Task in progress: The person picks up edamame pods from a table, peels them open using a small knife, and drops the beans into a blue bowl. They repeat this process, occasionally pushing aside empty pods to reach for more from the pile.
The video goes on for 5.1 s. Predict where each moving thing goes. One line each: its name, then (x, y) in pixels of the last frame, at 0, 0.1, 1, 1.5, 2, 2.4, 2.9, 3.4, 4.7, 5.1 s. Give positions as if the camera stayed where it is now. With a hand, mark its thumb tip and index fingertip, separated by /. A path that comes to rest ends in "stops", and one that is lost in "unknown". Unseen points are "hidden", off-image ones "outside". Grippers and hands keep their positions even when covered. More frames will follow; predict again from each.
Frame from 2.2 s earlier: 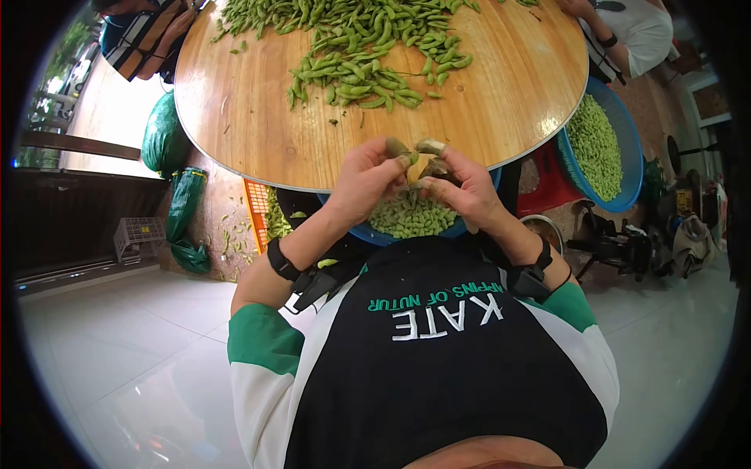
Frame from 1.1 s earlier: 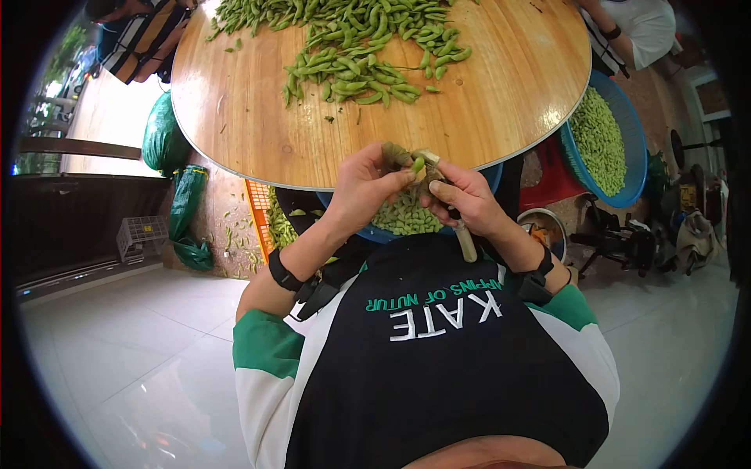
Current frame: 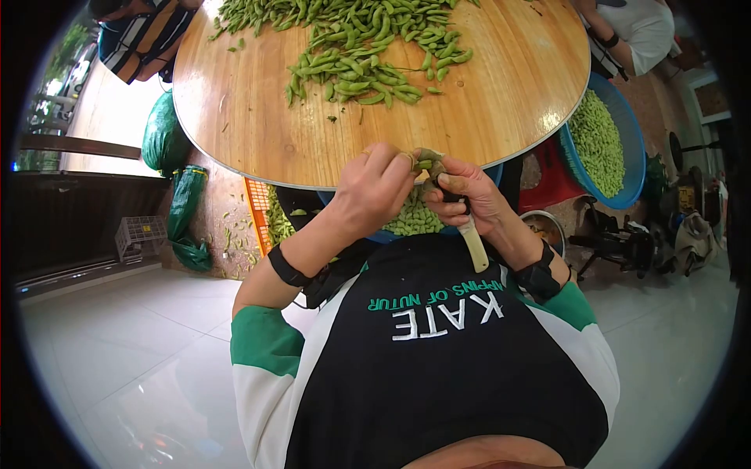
small knife with cream handle: (468, 233) (467, 235) hidden hidden hidden (456, 213) (437, 212) (439, 215) (451, 231) (458, 222)
green edamame pod: (421, 165) (420, 163) (424, 177) (338, 214) hidden hidden hidden hidden hidden hidden
green edamame pod: hidden hidden hidden hidden hidden (289, 88) (389, 143) (396, 146) (408, 146) (411, 158)
left hand: (413, 173)/(406, 173) (404, 170)/(400, 173) (416, 190)/(413, 186) (324, 213)/(334, 207) (278, 191)/(277, 190) (285, 95)/(280, 96) (379, 150)/(380, 147) (381, 150)/(383, 145) (402, 154)/(397, 146) (402, 151)/(406, 149)
right hand: (444, 175)/(424, 165) (443, 175)/(422, 162) (430, 187)/(438, 167) (431, 208)/(430, 199) (432, 202)/(425, 185) (434, 177)/(418, 161) (409, 159)/(388, 147) (415, 162)/(396, 151) (434, 158)/(409, 140) (433, 166)/(414, 150)

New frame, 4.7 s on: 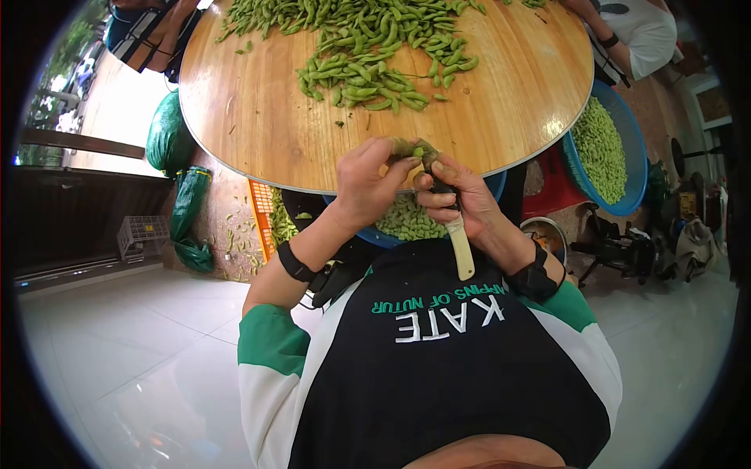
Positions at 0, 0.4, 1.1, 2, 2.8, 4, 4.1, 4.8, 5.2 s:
green edamame pod: (415, 152) (418, 165) (422, 178) (334, 218) hidden hidden hidden hidden hidden
green edamame pod: hidden hidden hidden hidden (306, 81) (408, 154) (409, 154) (415, 156) (427, 161)
left hand: (409, 160)/(405, 153) (410, 158)/(413, 155) (417, 186)/(417, 173) (326, 215)/(326, 209) (304, 89)/(294, 87) (400, 168)/(401, 165) (400, 166)/(401, 165) (406, 171)/(405, 161) (416, 166)/(420, 179)
right hand: (441, 164)/(417, 147) (439, 173)/(421, 156) (431, 191)/(436, 171) (428, 186)/(426, 169) (421, 214)/(405, 194) (428, 177)/(407, 163) (428, 175)/(408, 161) (438, 168)/(417, 158) (437, 182)/(427, 173)

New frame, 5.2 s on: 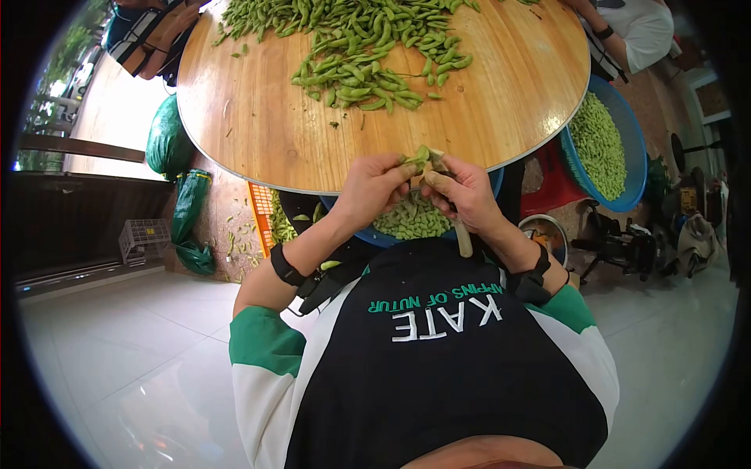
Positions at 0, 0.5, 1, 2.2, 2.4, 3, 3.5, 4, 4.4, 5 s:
small knife with cream handle: (460, 227) hidden hidden (444, 220) (445, 221) (457, 221) (465, 231) (469, 221) (459, 176) (457, 178)
green edamame pod: (420, 159) (418, 193) hidden hidden hidden hidden hidden hidden hidden hidden
green edamame pod: hidden hidden hidden (399, 144) (403, 147) (416, 149) (427, 146) (435, 160) (436, 181) (364, 210)
left hand: (410, 165)/(414, 178) (411, 201)/(407, 201) (298, 164)/(299, 157) (388, 154)/(389, 155) (391, 157)/(391, 156) (398, 146)/(402, 150) (417, 158)/(412, 151) (425, 167)/(426, 173) (426, 189)/(423, 185) (347, 199)/(358, 192)
right hand: (431, 180)/(421, 171) (430, 196)/(427, 175) (425, 220)/(423, 209) (421, 167)/(396, 155) (422, 170)/(398, 155) (438, 164)/(414, 151) (447, 164)/(424, 147) (444, 174)/(431, 156) (445, 173)/(445, 152) (439, 182)/(432, 175)

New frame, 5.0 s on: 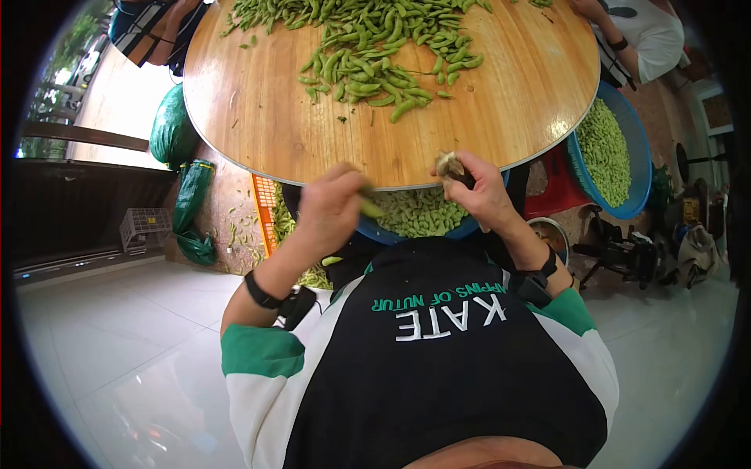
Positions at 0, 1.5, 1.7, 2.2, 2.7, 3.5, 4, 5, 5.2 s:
small knife with cream handle: (465, 178) (465, 220) (473, 225) (468, 229) (466, 174) (474, 232) stops
green edamame pod: (402, 109) (438, 142) (438, 152) (436, 145) (442, 163) (433, 168) (433, 168) (434, 177) (434, 179)
left hand: (354, 195)/(365, 188) (417, 142)/(426, 140) (418, 143)/(430, 147) (426, 159)/(421, 160) (435, 177)/(423, 180) (431, 162)/(434, 160) (425, 172)/(426, 174) (427, 173)/(429, 172) (428, 172)/(432, 172)
right hand: (446, 181)/(440, 174) (450, 166)/(433, 145) (458, 169)/(436, 148) (454, 166)/(440, 152) (447, 172)/(451, 151) (445, 196)/(438, 186) (441, 191)/(432, 172) (445, 192)/(431, 176) (446, 195)/(431, 173)

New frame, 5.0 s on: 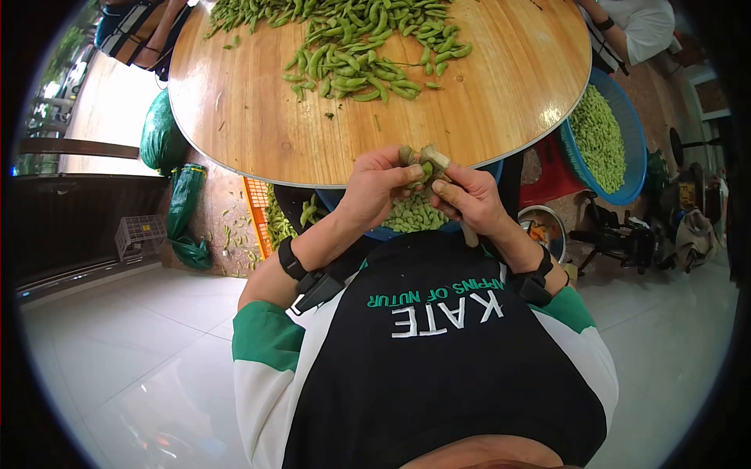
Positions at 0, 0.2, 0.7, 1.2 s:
small knife with cream handle: (467, 229) (468, 226) (461, 186) (453, 185)
green edamame pod: (426, 171) (426, 172) (433, 177) (421, 188)
left hand: (418, 166)/(421, 165) (419, 166)/(423, 165) (424, 182)/(426, 187) (409, 196)/(405, 196)
right hand: (438, 185)/(422, 170) (439, 189)/(423, 166) (438, 184)/(435, 165) (431, 190)/(434, 181)

